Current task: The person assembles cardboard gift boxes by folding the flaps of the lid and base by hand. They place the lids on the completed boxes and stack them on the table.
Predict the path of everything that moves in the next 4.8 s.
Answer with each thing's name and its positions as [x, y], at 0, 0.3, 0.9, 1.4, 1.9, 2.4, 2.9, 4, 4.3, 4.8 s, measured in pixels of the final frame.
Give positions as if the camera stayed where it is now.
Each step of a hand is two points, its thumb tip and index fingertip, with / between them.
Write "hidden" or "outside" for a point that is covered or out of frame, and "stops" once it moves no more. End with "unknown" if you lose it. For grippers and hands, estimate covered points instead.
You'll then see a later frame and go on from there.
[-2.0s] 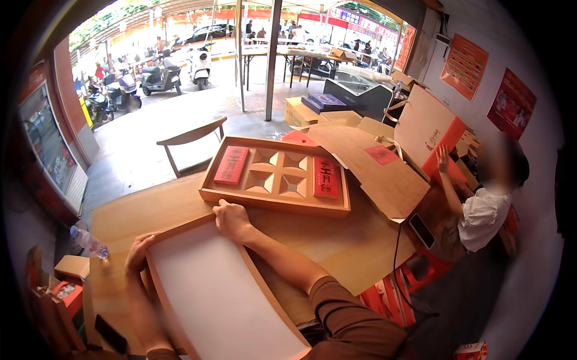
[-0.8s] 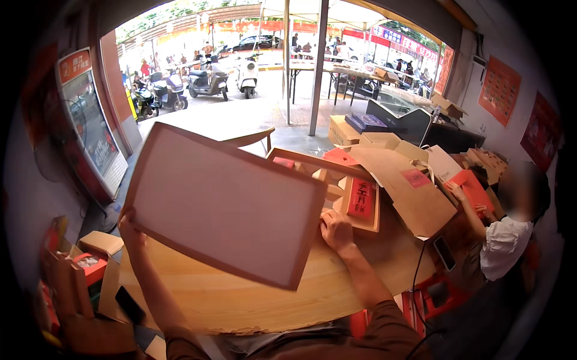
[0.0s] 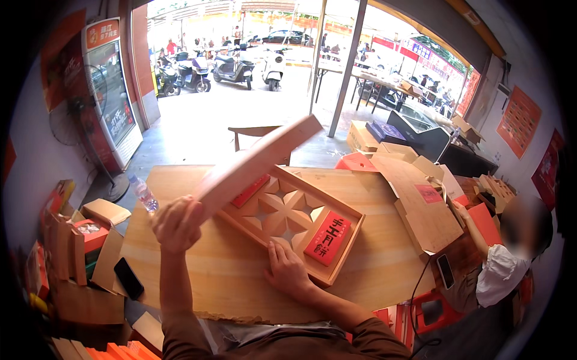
cardboard box lid with red diamond label: [252, 165] [275, 190] [279, 211] [279, 207] [277, 215] [265, 223] [268, 224] [261, 219] [262, 219] [259, 213]
cardboard box base with dividers and red inserts: [287, 219] [309, 230] hidden hidden hidden hidden hidden hidden hidden hidden
left hand: [192, 211]/[197, 202] [253, 232]/[257, 228] [309, 269]/[317, 259] [340, 281]/[341, 249] [201, 203]/[192, 193] [185, 194]/[183, 190] [207, 219]/[191, 206] [234, 261]/[218, 245] [259, 291]/[230, 263] [266, 296]/[235, 269]
right hand: [267, 269]/[272, 241] [267, 270]/[272, 242] [371, 232]/[374, 224] [358, 213]/[360, 204] [356, 215]/[352, 207] [346, 225]/[340, 220] [348, 226]/[339, 220] [330, 242]/[326, 229] stops

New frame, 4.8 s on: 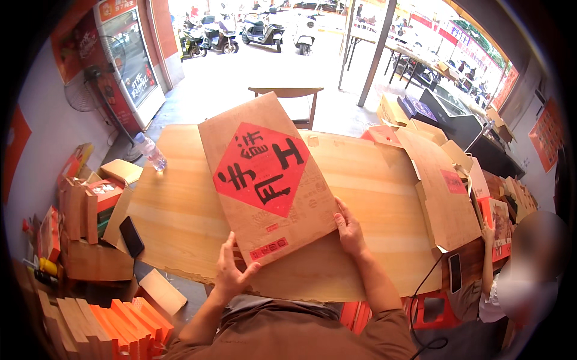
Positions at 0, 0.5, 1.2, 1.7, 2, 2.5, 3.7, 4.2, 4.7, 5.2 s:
cardboard box lid with red diamond label: [265, 176] [277, 178] [303, 184] [301, 205] [301, 206] [302, 208] [305, 206] [315, 196] [301, 130] [289, 213]
left hand: [260, 266]/[232, 234] [202, 161]/[193, 153] [228, 210]/[219, 206] [246, 268]/[237, 251] [249, 258]/[253, 256] [256, 266]/[258, 262] [249, 255]/[253, 257] [248, 242]/[245, 239] [163, 118]/[148, 97] [195, 160]/[197, 149]
right hand: [337, 214]/[337, 199] [352, 211]/[368, 193] [383, 189]/[388, 184] [330, 213]/[333, 190] [285, 266]/[279, 233] [268, 271]/[265, 250] [331, 257]/[332, 255] [396, 207]/[420, 195] [451, 136]/[460, 124] [394, 162]/[388, 156]

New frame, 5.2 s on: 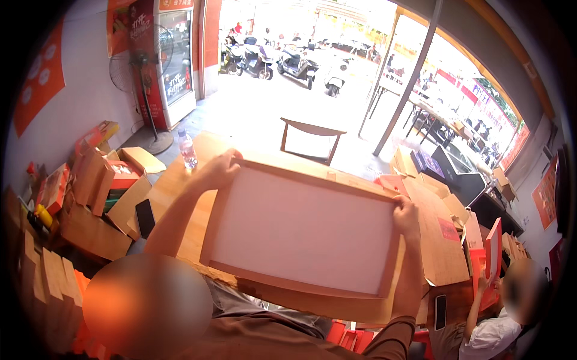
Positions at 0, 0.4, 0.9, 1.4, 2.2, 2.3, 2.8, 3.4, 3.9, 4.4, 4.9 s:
cardboard box lid with red diamond label: [305, 230] [295, 254] [293, 255] [292, 254] [292, 260] [291, 261] [325, 184] [315, 239] [321, 242] [317, 241] [315, 239]
left hand: [236, 166]/[238, 158] [242, 197]/[240, 184] [236, 193]/[237, 180] [242, 194]/[239, 190] [231, 193]/[232, 192] [229, 194]/[230, 194] [177, 123]/[183, 112] [229, 262]/[226, 264] [231, 273]/[237, 254] [227, 270]/[224, 251] [233, 271]/[223, 245]
right hand: [399, 204]/[395, 199] [381, 227]/[378, 224] [373, 232]/[371, 227] [376, 235]/[373, 230] [374, 239]/[369, 234] [374, 242]/[369, 238] [454, 189]/[453, 182] [389, 270]/[398, 264] [391, 272]/[400, 261] [389, 280]/[396, 260] [390, 271]/[390, 262]

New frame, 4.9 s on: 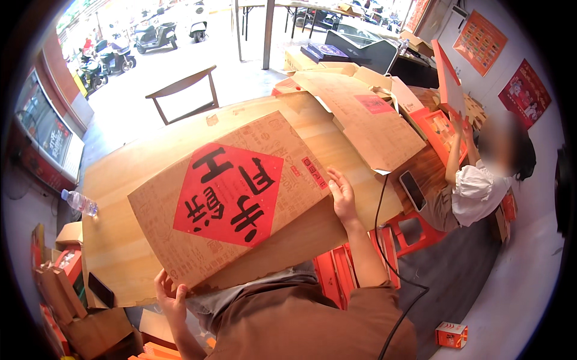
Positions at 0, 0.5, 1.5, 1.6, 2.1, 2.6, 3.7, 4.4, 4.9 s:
cardboard box lid with red diamond label: [229, 198] [230, 185] [225, 171] [225, 171] [239, 156] [230, 156] [199, 164] stops
left hand: [184, 284]/[161, 264] [181, 280]/[177, 270] [232, 258]/[205, 239] [232, 258]/[205, 238] [247, 262]/[237, 250] [159, 140]/[144, 142] [147, 220]/[141, 211] [171, 194]/[152, 174] [170, 193]/[151, 174]
right hand: [331, 179]/[327, 169] [290, 136]/[307, 119] [287, 212]/[285, 171] [287, 211]/[285, 171] [299, 165]/[312, 136] [289, 184]/[302, 158] [243, 172]/[248, 145] [236, 179]/[236, 147] [234, 178]/[235, 146]

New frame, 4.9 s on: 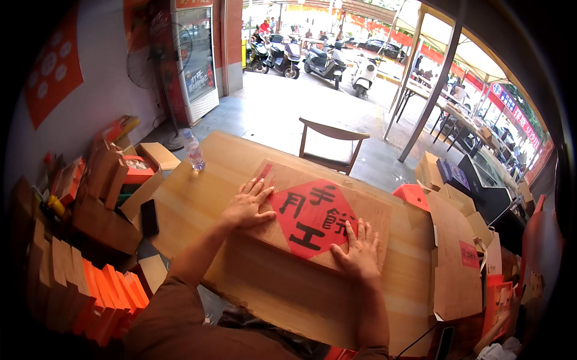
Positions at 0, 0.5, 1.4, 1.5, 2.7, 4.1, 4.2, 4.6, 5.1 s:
left hand: [274, 215]/[270, 187] [267, 214]/[265, 187] [230, 211]/[227, 196] [221, 211]/[217, 196] [257, 201]/[249, 187] [192, 207]/[179, 193] [166, 212]/[149, 199] [155, 214]/[142, 201] [223, 201]/[212, 180]

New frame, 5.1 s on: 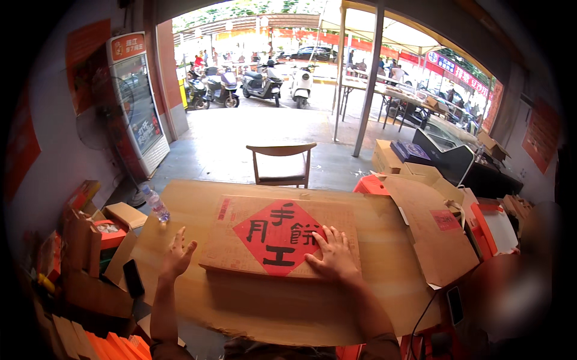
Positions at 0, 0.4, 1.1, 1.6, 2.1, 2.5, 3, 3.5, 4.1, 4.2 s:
flat cardboard carrier sleeve with red label and handles: [433, 227] [433, 227] [433, 227] [439, 229] [438, 219] [386, 215] [335, 247] [324, 255] stops
left hand: [195, 245]/[180, 229] [240, 263]/[233, 240] [245, 272]/[235, 242] [237, 266]/[227, 241] [242, 268]/[231, 243] [242, 268]/[232, 244] [277, 296]/[284, 287] [272, 292]/[281, 272] [253, 252]/[251, 237] [252, 235]/[247, 216]
right hand: [307, 257]/[316, 233] [305, 255]/[314, 233] [409, 250]/[431, 227] [423, 239]/[427, 233] [444, 232]/[444, 225] [420, 250]/[418, 237] [328, 291]/[325, 280] [326, 313]/[331, 283] [391, 280]/[410, 267] [394, 286]/[413, 274]

